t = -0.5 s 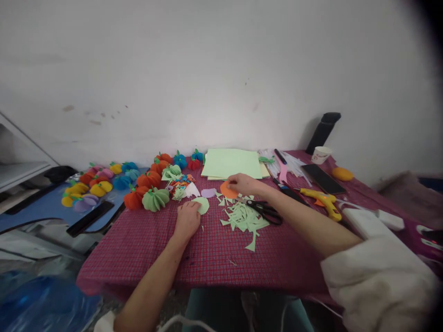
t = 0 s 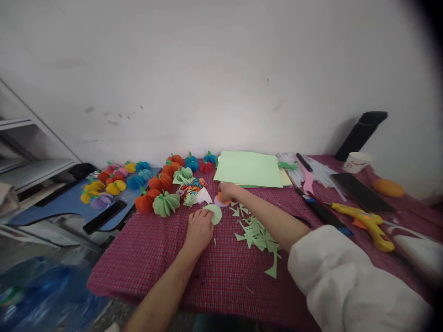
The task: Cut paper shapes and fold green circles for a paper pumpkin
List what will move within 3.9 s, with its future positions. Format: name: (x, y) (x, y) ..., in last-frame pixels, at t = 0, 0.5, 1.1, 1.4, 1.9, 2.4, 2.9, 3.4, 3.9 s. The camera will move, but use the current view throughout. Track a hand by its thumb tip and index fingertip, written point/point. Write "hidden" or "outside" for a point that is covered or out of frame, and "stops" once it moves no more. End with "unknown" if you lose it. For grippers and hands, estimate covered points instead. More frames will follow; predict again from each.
orange paper template: (223, 197) (225, 192) (223, 199) (224, 197) (225, 193) (219, 199) (243, 177) (235, 180) (237, 179)
lilac paper circle: (219, 202) (221, 198) (220, 201) (219, 197) (216, 189) (210, 195) (238, 173) (231, 177) (230, 176)
left hand: (210, 222)/(215, 215) (212, 222)/(216, 215) (212, 222)/(216, 216) (212, 221)/(216, 215) (212, 222)/(216, 216) (221, 216)/(219, 212) (243, 222)/(244, 228) (238, 220)/(240, 216) (251, 231)/(250, 215)
right hand: (224, 203)/(223, 199) (224, 192)/(224, 190) (227, 202)/(224, 200) unknown

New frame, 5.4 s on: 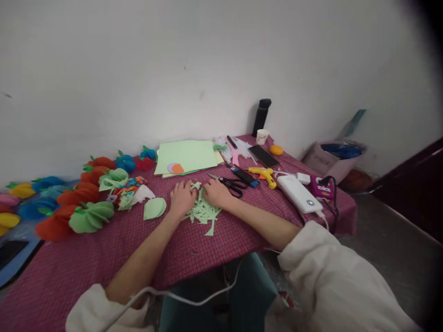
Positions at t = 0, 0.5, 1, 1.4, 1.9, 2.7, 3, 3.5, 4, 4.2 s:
pile of green paper scraps: (203, 207) (201, 210) (204, 209) (206, 209) (204, 217) (207, 201) (208, 205) (203, 214) (215, 213) (212, 213)
left hand: (194, 190)/(192, 182) (192, 197)/(191, 190) (185, 213)/(187, 200) (156, 232)/(156, 223) (202, 243)/(208, 227) (161, 228)/(162, 229) (160, 226)/(162, 229) (183, 217)/(188, 214) (130, 223)/(131, 220) (130, 223)/(130, 220)
right hand: (203, 193)/(205, 189) (200, 196)/(201, 191) (196, 184)/(194, 180) (186, 194)/(188, 192) (180, 214)/(178, 207) (201, 229)/(199, 227) (198, 254)/(195, 253) (195, 213)/(195, 212) (199, 212)/(198, 211) (190, 203)/(187, 200)

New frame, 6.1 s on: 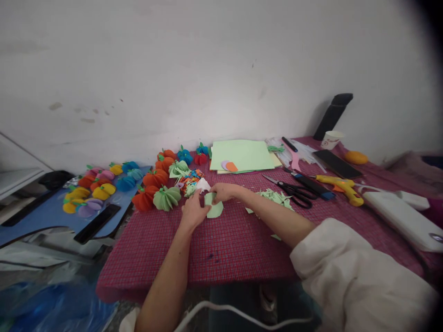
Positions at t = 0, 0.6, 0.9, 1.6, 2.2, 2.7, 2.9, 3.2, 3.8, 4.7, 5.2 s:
stack of green paper circles: hidden hidden hidden (205, 197) (195, 195) (192, 196) (193, 195) (200, 195) (191, 195) (196, 197) (195, 197)
right hand: (215, 205)/(212, 200) (215, 205)/(214, 199) (208, 217)/(212, 204) (214, 194)/(212, 194) (206, 203)/(202, 200) (214, 206)/(209, 199) (217, 202)/(212, 200) (215, 194)/(211, 193) (212, 195)/(207, 188) (216, 204)/(209, 202) (217, 202)/(212, 202)

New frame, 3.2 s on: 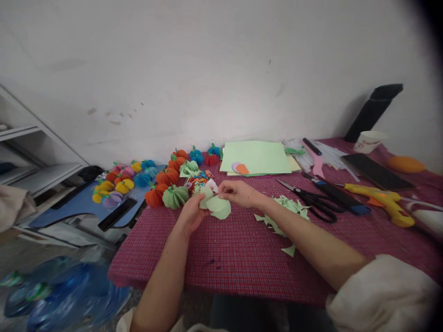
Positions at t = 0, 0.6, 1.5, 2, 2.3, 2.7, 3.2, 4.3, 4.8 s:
stack of green paper circles: (206, 196) (197, 196) (201, 198) (201, 198) (202, 198) (204, 198) (195, 198) (211, 197) (211, 195)
left hand: (207, 195)/(212, 190) (203, 196)/(204, 189) (205, 197)/(206, 188) (204, 197)/(206, 188) (205, 197)/(207, 189) (208, 197)/(211, 189) (199, 196)/(201, 190) (212, 195)/(218, 191) (207, 192)/(213, 195)
right hand: (221, 197)/(217, 196) (218, 197)/(214, 189) (223, 207)/(216, 204) (223, 205)/(219, 204) (224, 191)/(222, 191) (226, 181)/(226, 183) (219, 199)/(221, 202) unknown

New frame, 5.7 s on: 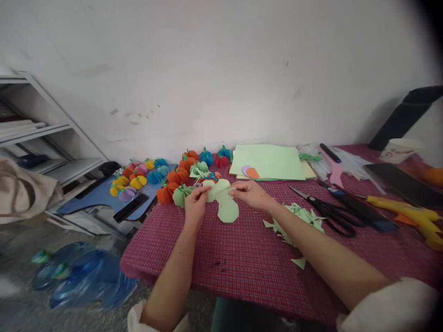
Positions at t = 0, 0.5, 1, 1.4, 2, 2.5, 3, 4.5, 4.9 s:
stack of green paper circles: (210, 190) (212, 192) (213, 193) (218, 191) (223, 194) (216, 195) (220, 193) (205, 198) (205, 198)
left hand: (208, 192)/(211, 188) (209, 190)/(213, 189) (212, 193)/(212, 196) (218, 195)/(221, 196) (224, 199)/(222, 197) (213, 192)/(213, 189) (216, 195)/(218, 195) (210, 198)/(211, 187) (211, 198)/(212, 187)
right hand: (230, 193)/(227, 195) (229, 195)/(226, 200) (228, 197)/(225, 196) (227, 192)/(226, 195) (227, 196)/(229, 203) (229, 194)/(226, 194) (227, 195)/(224, 191) (232, 213)/(227, 206) (234, 209)/(232, 206)

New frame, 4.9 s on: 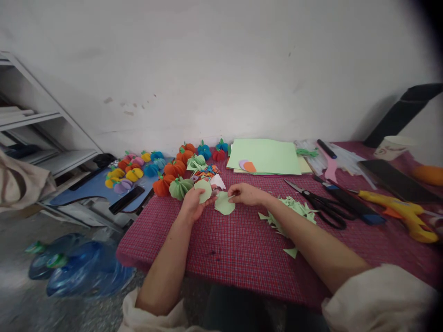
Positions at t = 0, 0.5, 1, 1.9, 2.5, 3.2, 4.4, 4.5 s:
stack of green paper circles: (202, 191) (215, 197) (204, 191) (203, 191) (216, 200) (201, 191) stops
left hand: (207, 191)/(209, 180) (218, 195)/(226, 189) (210, 195)/(213, 184) (207, 193)/(209, 181) (217, 195)/(225, 190) (206, 193)/(208, 180) stops
right hand: (230, 202)/(229, 199) (223, 193)/(219, 193) (226, 188)/(222, 185) (229, 197)/(227, 196) (219, 190)/(217, 189) (228, 202)/(224, 198) (228, 199)/(219, 193) (227, 200)/(219, 193)

